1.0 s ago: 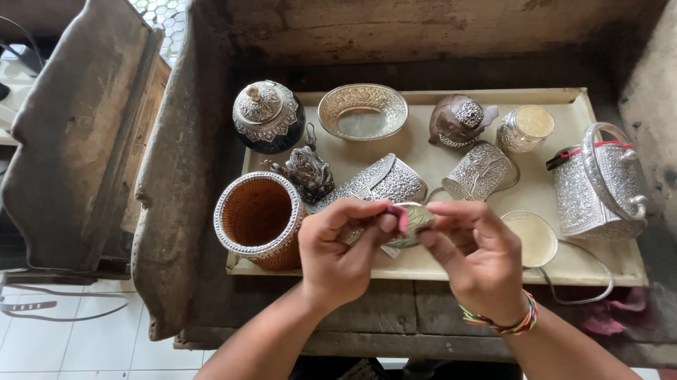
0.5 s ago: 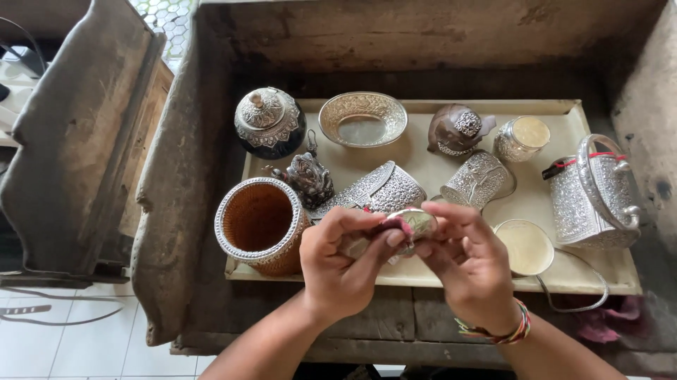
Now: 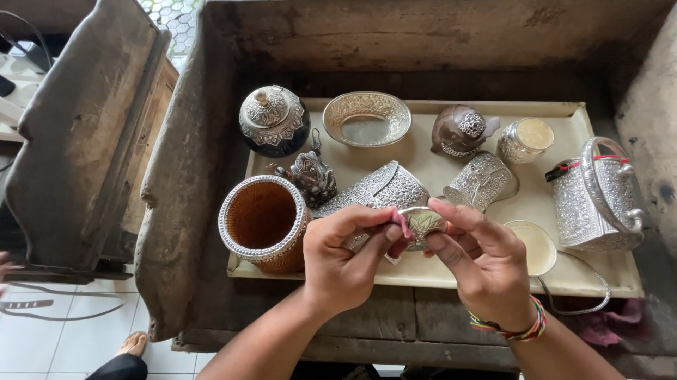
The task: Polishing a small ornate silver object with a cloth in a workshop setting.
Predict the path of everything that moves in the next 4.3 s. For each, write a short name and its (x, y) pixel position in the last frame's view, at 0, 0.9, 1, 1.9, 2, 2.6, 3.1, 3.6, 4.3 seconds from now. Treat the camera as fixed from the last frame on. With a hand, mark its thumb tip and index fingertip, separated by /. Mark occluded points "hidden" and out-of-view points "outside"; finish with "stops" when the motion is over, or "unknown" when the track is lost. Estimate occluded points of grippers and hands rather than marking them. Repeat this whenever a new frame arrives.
small round ornate silver piece: (420, 226) (417, 223) (420, 228) (413, 231) (411, 225) (412, 228) (424, 231) (416, 248) (425, 234)
small pink polishing cloth: (398, 232) (400, 229) (403, 233) (389, 225) (383, 220) (390, 227) (405, 227) (416, 236) (468, 227)
left hand: (399, 228)/(398, 218) (401, 223)/(396, 218) (405, 227)/(400, 221) (392, 225)/(388, 200) (393, 225)/(376, 184) (415, 248)/(391, 219) (405, 237)/(391, 193) (406, 236)/(405, 217) (442, 264)/(423, 212)
right hand: (431, 245)/(435, 207) (434, 231)/(432, 210) (432, 235)/(427, 211) (426, 242)/(426, 208) (420, 243)/(429, 209) (428, 233)/(426, 205) (428, 246)/(439, 242) (423, 249)/(412, 202) (444, 235)/(447, 225)

